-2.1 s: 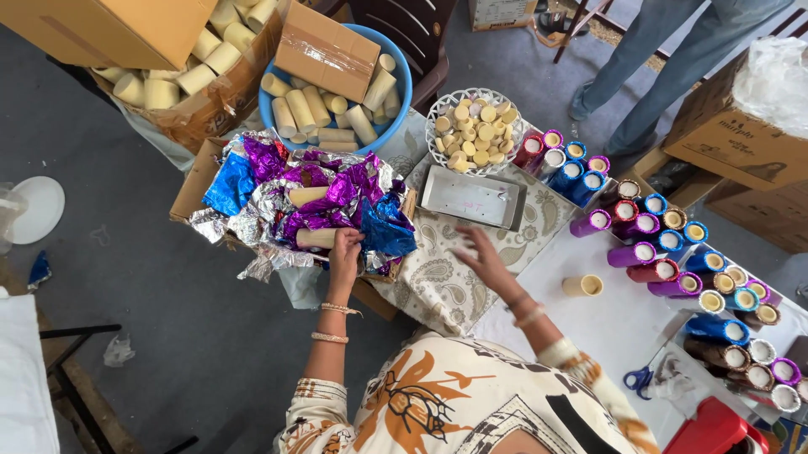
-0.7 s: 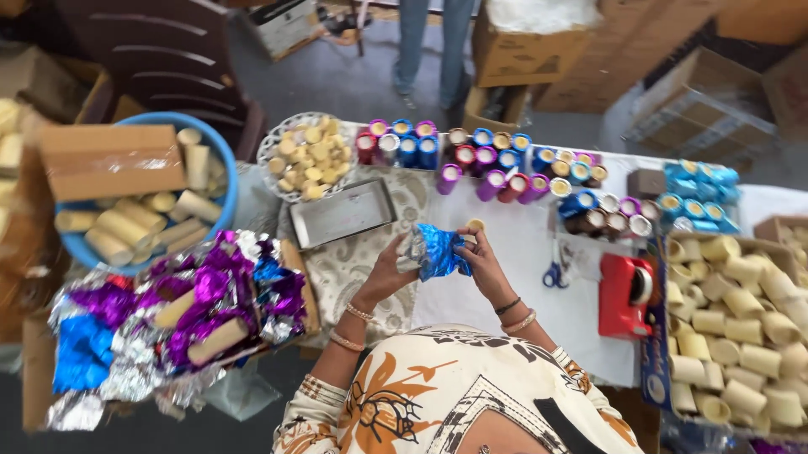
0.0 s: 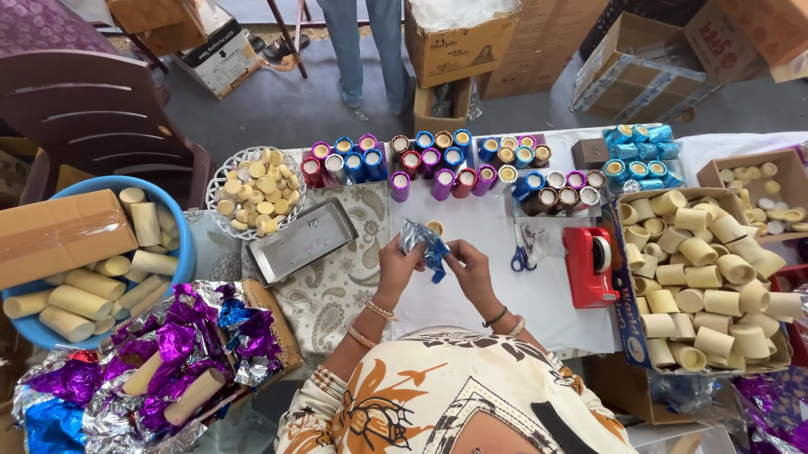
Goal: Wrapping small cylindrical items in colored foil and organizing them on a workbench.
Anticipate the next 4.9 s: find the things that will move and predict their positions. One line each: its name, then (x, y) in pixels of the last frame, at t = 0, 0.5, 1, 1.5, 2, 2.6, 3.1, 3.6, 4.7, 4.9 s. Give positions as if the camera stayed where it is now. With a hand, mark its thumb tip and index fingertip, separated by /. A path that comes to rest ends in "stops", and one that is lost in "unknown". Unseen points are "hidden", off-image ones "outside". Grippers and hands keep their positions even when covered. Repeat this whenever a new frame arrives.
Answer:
blue and silver foil sheet: (425, 246) (437, 254) (434, 261) (434, 271) (442, 271) (438, 256) (439, 249) (436, 241) (445, 239) (445, 247)
left hand: (423, 243)/(422, 238) (435, 260)/(432, 235) (428, 249)/(429, 243) (432, 258)/(428, 244) (435, 260)/(434, 239) (437, 260)/(437, 256) (425, 252)/(426, 243) (425, 250)/(424, 235) (423, 269)/(422, 263) (420, 275)/(417, 272)
right hand: (443, 256)/(443, 248) (449, 245)/(447, 245) (441, 255)/(437, 233) (443, 261)/(441, 251) (445, 258)/(445, 247) (445, 255)/(446, 249) (467, 229)/(462, 222) (457, 253)/(455, 237) (484, 246)/(482, 242) (478, 251)/(479, 247)

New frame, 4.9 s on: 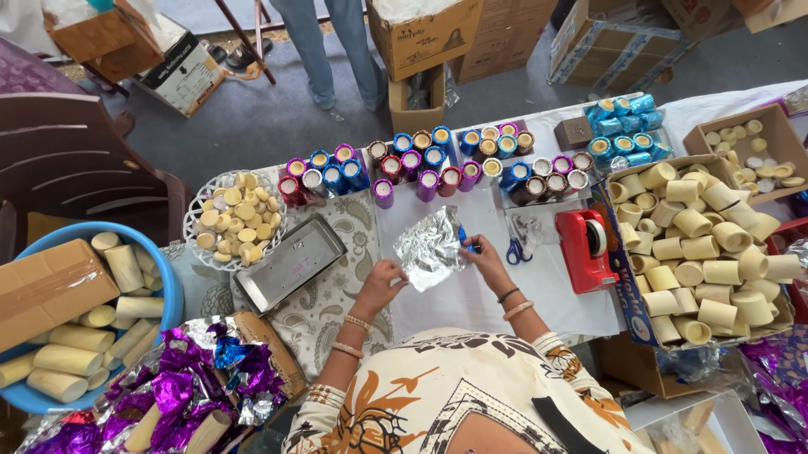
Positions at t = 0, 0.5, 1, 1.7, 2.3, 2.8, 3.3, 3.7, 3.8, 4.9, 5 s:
blue and silver foil sheet: (429, 248) (424, 266) (441, 270) (434, 261) (437, 265) (427, 262) (421, 257) (423, 260) stops
left hand: (407, 281)/(403, 278) (434, 293)/(438, 272) (434, 315)/(444, 291) (441, 305)/(443, 275) (421, 284)/(428, 269) (418, 278)/(421, 257) (416, 281)/(418, 263) (415, 290)/(414, 280) (417, 291)/(415, 278) (412, 292)/(409, 291) (415, 288)/(412, 286)
right hand: (463, 247)/(464, 243) (454, 266)/(452, 253) (471, 250)/(471, 243) (468, 243)/(470, 233) (466, 260)/(469, 250) (458, 255)/(464, 245) (434, 288)/(431, 278) (431, 284)/(428, 274) (430, 284)/(428, 275) (437, 275)/(432, 268) (438, 275)/(433, 266)

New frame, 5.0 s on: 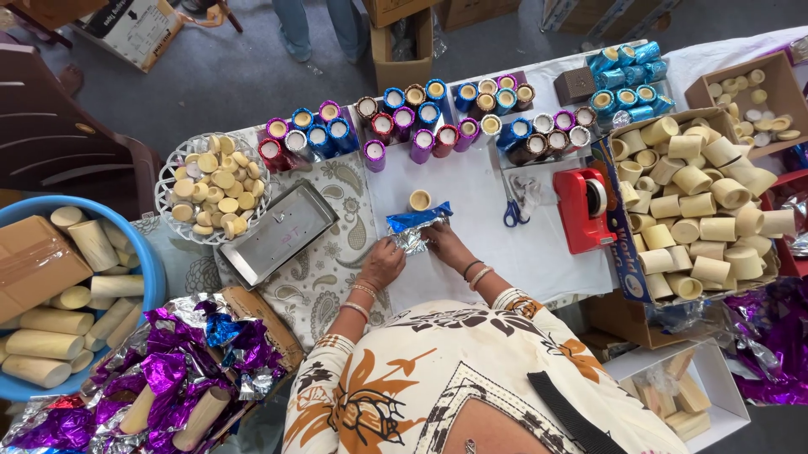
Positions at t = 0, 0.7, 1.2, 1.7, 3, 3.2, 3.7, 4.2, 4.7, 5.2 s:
blue and silver foil sheet: (415, 227) (417, 226) (417, 224) (411, 210) (414, 230) (416, 210) (411, 209) (401, 217) stops
cream hollow cylinder: (420, 201) (420, 201) (431, 192) (474, 191) (474, 179) stops
left hand: (404, 256)/(401, 254) (412, 253)/(419, 237) (411, 252)/(419, 234) (409, 250)/(423, 234) (395, 228)/(397, 224) (396, 208)/(390, 207) (402, 221)/(382, 206) (386, 238)/(378, 219) (409, 230)/(416, 206) (420, 238)/(416, 203)
right hand: (427, 242)/(422, 232) (447, 221)/(450, 215) (427, 200)/(431, 179) (464, 196)/(464, 176) (435, 206)/(441, 202) (434, 207)/(448, 190) (440, 203)/(439, 201) (423, 224)/(423, 196) (423, 238)/(426, 208) (440, 230)/(441, 226)

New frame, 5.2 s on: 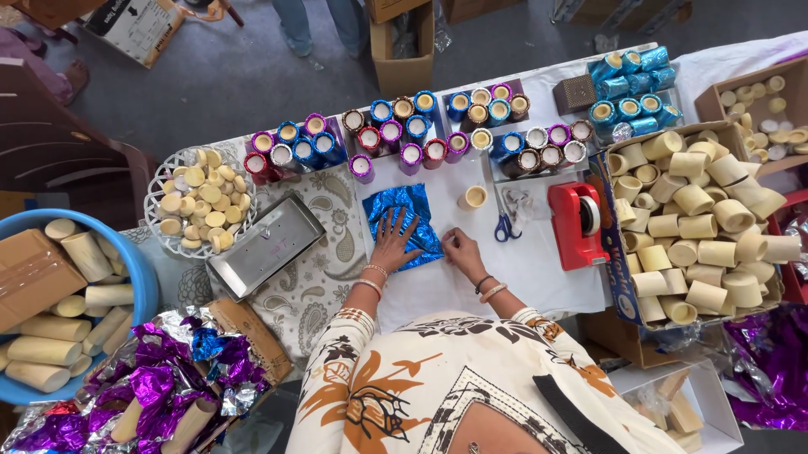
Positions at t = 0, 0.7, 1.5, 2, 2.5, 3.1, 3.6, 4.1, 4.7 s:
left hand: (422, 251)/(418, 215) (422, 256)/(422, 221) (422, 258)/(422, 219) (422, 258)/(422, 218) (420, 258)/(419, 219) (422, 259)/(422, 221) (420, 263)/(413, 223) (384, 240)/(372, 221) (382, 210)/(376, 201)
right hand: (442, 244)/(443, 239) (430, 230)/(432, 228) (476, 242)/(477, 242) (573, 267)/(577, 269) (572, 264)/(584, 268) (541, 269)/(536, 273) (415, 235)/(409, 215) (416, 247)/(409, 212) (410, 260)/(402, 217)

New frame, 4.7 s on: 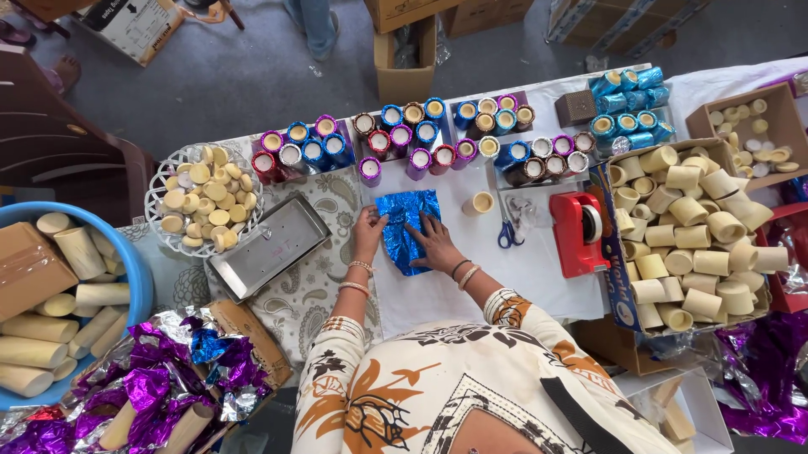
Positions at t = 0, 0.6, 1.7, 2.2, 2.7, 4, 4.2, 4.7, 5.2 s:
blue and silver foil sheet: (410, 230) (413, 225) (416, 226) (418, 234) (392, 230) (413, 230) stops
cream hollow cylinder: (477, 204) (477, 204) (477, 204) (477, 204) (484, 203) (417, 229) stops
left hand: (384, 215)/(379, 207) (383, 217)/(380, 212) (416, 263)/(413, 221) (410, 271)/(408, 221) (386, 263)/(382, 221) (397, 271)/(393, 225) (396, 271)/(392, 226) (395, 269)/(391, 224) (399, 233)/(408, 226)
right hand: (410, 267)/(404, 223) (417, 266)/(411, 222) (421, 267)/(416, 222) (434, 269)/(437, 229) (470, 212)/(493, 190) (415, 244)/(416, 216) (419, 245)/(415, 217) (426, 247)/(415, 222) (437, 252)/(429, 230)

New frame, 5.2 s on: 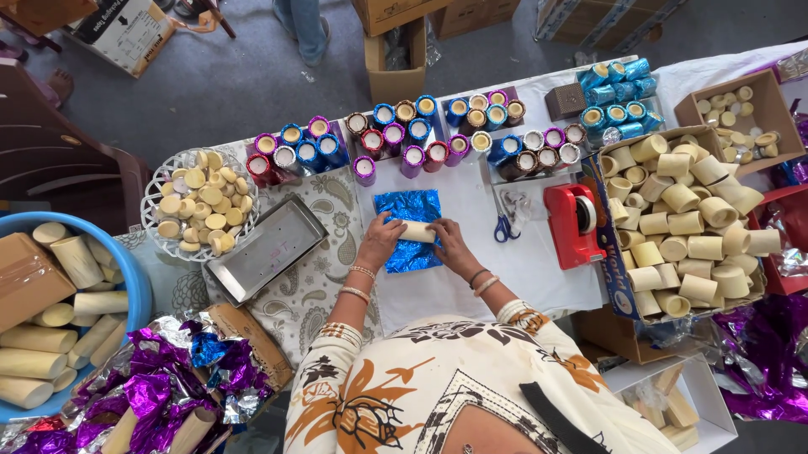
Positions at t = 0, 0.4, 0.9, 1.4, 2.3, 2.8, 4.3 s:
blue and silver foil sheet: (410, 231) (409, 229) (410, 211) (409, 213) stops
left hand: (396, 232)/(406, 224) (396, 232)/(406, 226) (404, 235)/(406, 228) (403, 225)/(400, 219) (408, 239)/(418, 229) (408, 239)/(418, 230) (384, 247)/(390, 239)
right hand: (435, 249)/(427, 227) (412, 274)/(410, 257) (420, 230)/(426, 228) (423, 225)/(428, 221) (432, 227)/(441, 218) (445, 231)/(448, 222) (417, 251)/(413, 235)

